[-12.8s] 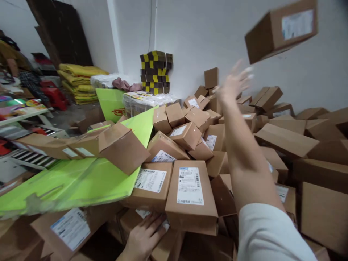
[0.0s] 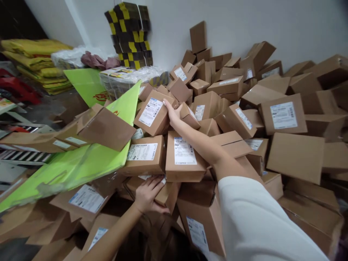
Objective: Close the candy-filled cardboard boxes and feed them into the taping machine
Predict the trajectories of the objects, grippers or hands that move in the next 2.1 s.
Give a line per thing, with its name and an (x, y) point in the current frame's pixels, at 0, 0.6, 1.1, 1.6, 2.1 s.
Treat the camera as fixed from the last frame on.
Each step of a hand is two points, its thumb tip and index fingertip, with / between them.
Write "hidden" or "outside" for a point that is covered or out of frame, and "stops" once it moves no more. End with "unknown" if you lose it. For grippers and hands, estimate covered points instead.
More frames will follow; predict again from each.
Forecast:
sealed cardboard box with large label: (154, 113) (145, 117) (147, 120) (146, 123) (144, 127)
left hand: (170, 213)/(165, 181) (171, 209)/(165, 182) (171, 205)/(166, 181) (171, 209)/(166, 181) (172, 207)/(168, 180)
right hand: (167, 99)/(182, 105) (152, 107)/(172, 119) (149, 114)/(167, 120) unknown

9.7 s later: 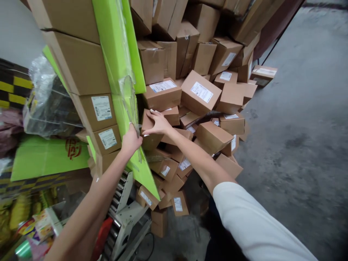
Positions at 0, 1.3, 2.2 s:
plain brown sealed box: (152, 129) (142, 128) (146, 132)
lime green plastic sheet: (124, 83) (118, 75) (118, 117)
left hand: (139, 137)/(131, 124) (134, 141)/(125, 129) (135, 148)/(116, 137)
right hand: (143, 136)/(146, 113) (134, 134)/(142, 115) (143, 134)/(153, 117)

